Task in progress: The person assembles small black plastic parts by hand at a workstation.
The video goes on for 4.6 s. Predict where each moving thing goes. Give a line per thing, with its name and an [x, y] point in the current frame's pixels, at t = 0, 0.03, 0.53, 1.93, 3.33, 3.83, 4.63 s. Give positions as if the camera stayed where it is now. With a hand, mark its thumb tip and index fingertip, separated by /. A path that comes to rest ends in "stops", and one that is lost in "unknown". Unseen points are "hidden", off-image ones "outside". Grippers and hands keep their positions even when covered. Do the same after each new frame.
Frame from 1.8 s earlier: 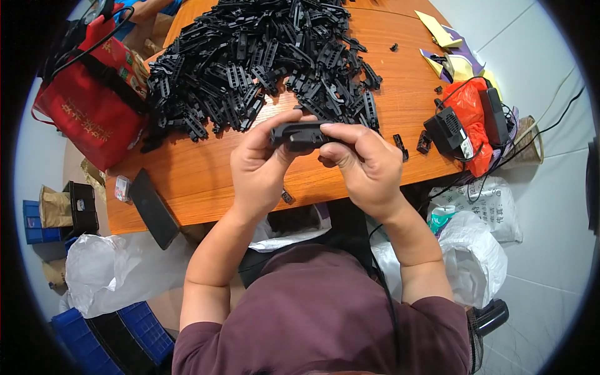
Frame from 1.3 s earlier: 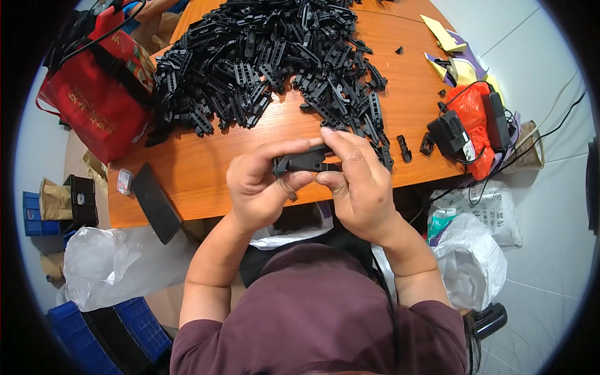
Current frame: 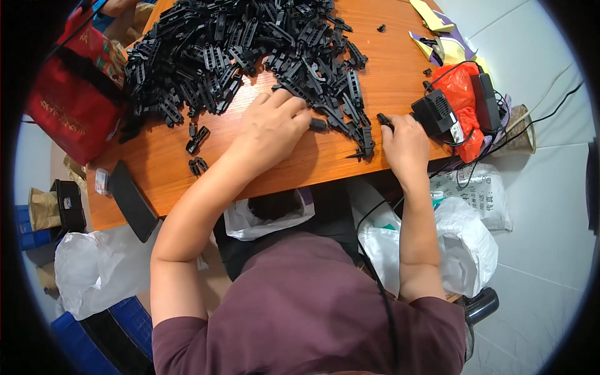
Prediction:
long black plastic lever: [315, 124] [314, 119] [292, 132] hidden hidden hidden hidden
small black plastic clip: [385, 122] [385, 122] [308, 147] hidden hidden hidden hidden
long black plastic lever: hidden hidden hidden hidden [292, 119] [310, 143] hidden
small black plastic clip: hidden hidden hidden hidden [307, 146] [314, 156] hidden
left hand: [301, 122]/[305, 112] [301, 121]/[304, 110] [292, 133]/[299, 122] [276, 170]/[282, 124] [287, 106]/[301, 109] [301, 174]/[310, 129] [323, 132]/[322, 117]
right hand: [383, 129]/[391, 118] [384, 128]/[392, 117] [321, 147]/[319, 130] [296, 208]/[290, 192] [311, 159]/[303, 142] [309, 169]/[323, 150] [285, 205]/[293, 196]

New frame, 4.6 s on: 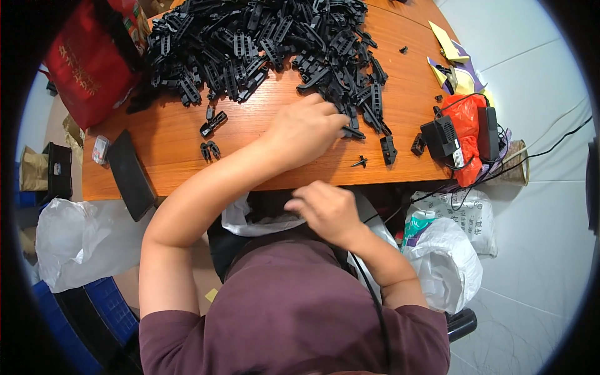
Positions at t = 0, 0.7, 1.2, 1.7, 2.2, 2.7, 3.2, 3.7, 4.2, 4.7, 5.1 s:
long black plastic lever: [351, 132] [316, 105] [333, 129] [307, 154] hidden hidden hidden hidden hidden hidden hidden
small black plastic clip: hidden [378, 123] [331, 143] [316, 162] hidden hidden hidden hidden hidden hidden hidden
long black plastic lever: hidden hidden hidden hidden hidden hidden hidden [320, 79] [343, 114] [323, 142] hidden
small black plastic clip: [388, 150] [388, 150] [388, 150] [388, 150] [363, 137] [381, 129] [397, 122] [376, 120] [348, 127] [333, 150] hidden
left hand: [337, 138]/[337, 123] [310, 111]/[307, 103] [330, 129]/[337, 131] [305, 170]/[306, 149] [281, 163]/[280, 136] [323, 95]/[333, 86] [323, 104]/[326, 100] [330, 91]/[316, 77] [342, 127]/[335, 117] [318, 159]/[325, 123] [307, 132]/[312, 116]
right hand: [290, 203]/[299, 196] [378, 127]/[383, 119] [347, 147]/[342, 131] [322, 166]/[326, 142] [354, 141]/[368, 128] [381, 111]/[374, 102] [397, 120]/[404, 104] [386, 123]/[389, 109] [343, 135]/[354, 124] [332, 154]/[341, 134] [296, 186]/[298, 175]

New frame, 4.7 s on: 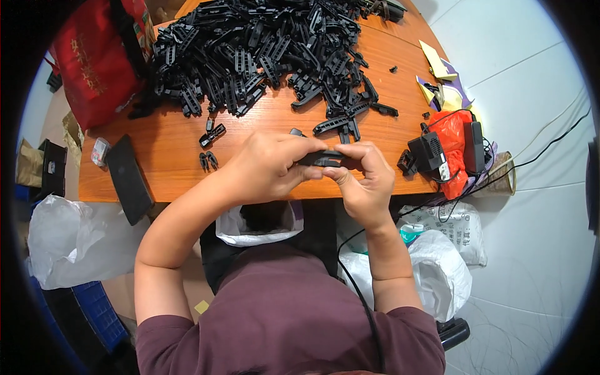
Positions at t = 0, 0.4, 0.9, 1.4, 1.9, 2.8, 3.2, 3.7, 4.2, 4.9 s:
long black plastic lever: hidden hidden hidden [288, 95] [281, 102] [315, 115] [302, 138] hidden hidden hidden
small black plastic clip: [297, 133] [297, 133] [318, 145] [298, 132] [317, 116] [308, 133] [317, 148] hidden hidden hidden
long black plastic lever: hidden hidden hidden hidden hidden hidden hidden hidden [306, 112] [302, 97]
left hand: [314, 171]/[322, 138] [304, 147]/[309, 132] [307, 103]/[309, 96] [287, 83]/[287, 93] [276, 86]/[279, 101] [309, 129]/[303, 115] [294, 156]/[300, 129] [304, 133]/[303, 113] [296, 117]/[287, 111] [296, 100]/[300, 97]
right hand: [327, 167]/[335, 149] [291, 197]/[294, 187] [320, 152]/[322, 141] [304, 142]/[319, 137] [315, 127]/[321, 125] [318, 134]/[322, 124] [315, 145]/[322, 121] [274, 225]/[272, 210] [347, 136]/[342, 118] [345, 94]/[346, 85]

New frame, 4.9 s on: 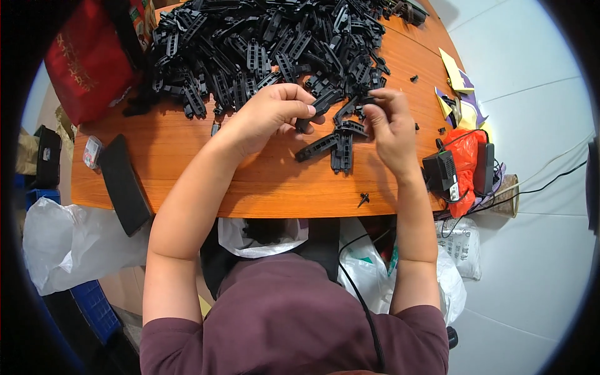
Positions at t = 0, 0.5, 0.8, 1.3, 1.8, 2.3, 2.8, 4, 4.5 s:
long black plastic lever: [319, 106] [331, 122] [341, 123] [335, 131] [272, 226] hidden hidden hidden hidden
small black plastic clip: [368, 101] [339, 136] [339, 139] [345, 143] [277, 235] hidden hidden hidden hidden
long black plastic lever: [317, 147] [317, 147] [318, 147] [321, 146] [323, 145] [312, 116] [333, 126] [286, 208] hidden
small black plastic clip: hidden hidden hidden hidden hidden hidden [327, 141] [295, 216] hidden
long black plastic lever: [337, 154] [337, 154] [337, 154] [337, 154] [337, 154] [337, 154] [337, 154] [337, 154] [333, 130]
left hand: [312, 109]/[316, 106] [323, 121]/[336, 116] [331, 132]/[343, 124] [328, 148]/[334, 125] [322, 153]/[317, 135] [313, 112]/[313, 112] [328, 126]/[337, 122] [314, 125]/[322, 102] [316, 138]/[315, 124]
right hand: [366, 106]/[367, 95] [345, 145]/[345, 128] [347, 146]/[350, 134] [347, 145]/[354, 116] [297, 228]/[299, 214] [383, 116]/[377, 104] [345, 147]/[347, 138] [304, 217]/[313, 197] [392, 112]/[388, 104]

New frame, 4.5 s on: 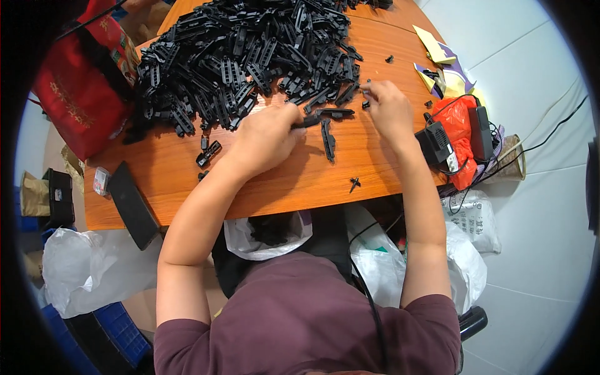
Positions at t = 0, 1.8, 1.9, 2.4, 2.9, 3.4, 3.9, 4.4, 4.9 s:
long black plastic lever: [328, 141] [328, 141] [328, 141] [319, 147] [292, 119] [285, 113] [293, 115] [303, 126] hidden
small black plastic clip: hidden hidden hidden hidden hidden hidden [298, 129] [319, 133] hidden
left hand: [297, 134]/[293, 122] [295, 138]/[296, 90] [298, 138]/[307, 100] [307, 156]/[305, 147] [296, 111]/[297, 109] [289, 101]/[296, 102] [298, 110]/[307, 114] [304, 141]/[308, 118] [319, 129]/[323, 110]
right hand: [370, 94]/[364, 88] [297, 224]/[293, 212] [294, 228]/[291, 215] [358, 86]/[350, 81] [354, 89]/[348, 84] [344, 103]/[342, 98] [317, 127]/[309, 117] [322, 135]/[320, 111] [305, 206]/[302, 191]

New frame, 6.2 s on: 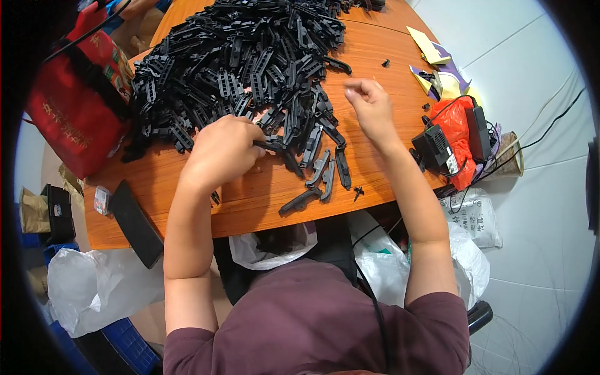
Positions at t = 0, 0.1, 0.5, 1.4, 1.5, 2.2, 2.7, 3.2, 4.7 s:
long black plastic lever: [270, 143] [264, 142] [265, 114] [308, 134] [308, 139] hidden hidden hidden hidden
small black plastic clip: hidden hidden [332, 97] [319, 140] [319, 145] hidden hidden hidden hidden
long black plastic lever: [292, 163] [292, 163] [292, 163] hidden hidden [256, 153] [243, 143] [279, 156] hidden
small black plastic clip: hidden hidden hidden hidden hidden hidden [262, 165] [293, 162] hidden
left hand: [254, 153]/[252, 143] [248, 147]/[248, 141] [260, 110]/[263, 115] [299, 149]/[304, 121] [297, 159]/[306, 123] [249, 161]/[241, 157] [239, 142]/[249, 135] [283, 181]/[279, 149] [245, 83]/[241, 76]
right hand: [340, 92]/[337, 84] [337, 113]/[336, 108] [335, 111]/[337, 105] [320, 143]/[319, 120] [322, 152]/[323, 133] [279, 118]/[276, 117] [271, 159]/[262, 137] [295, 171]/[292, 147] [313, 107]/[310, 96]

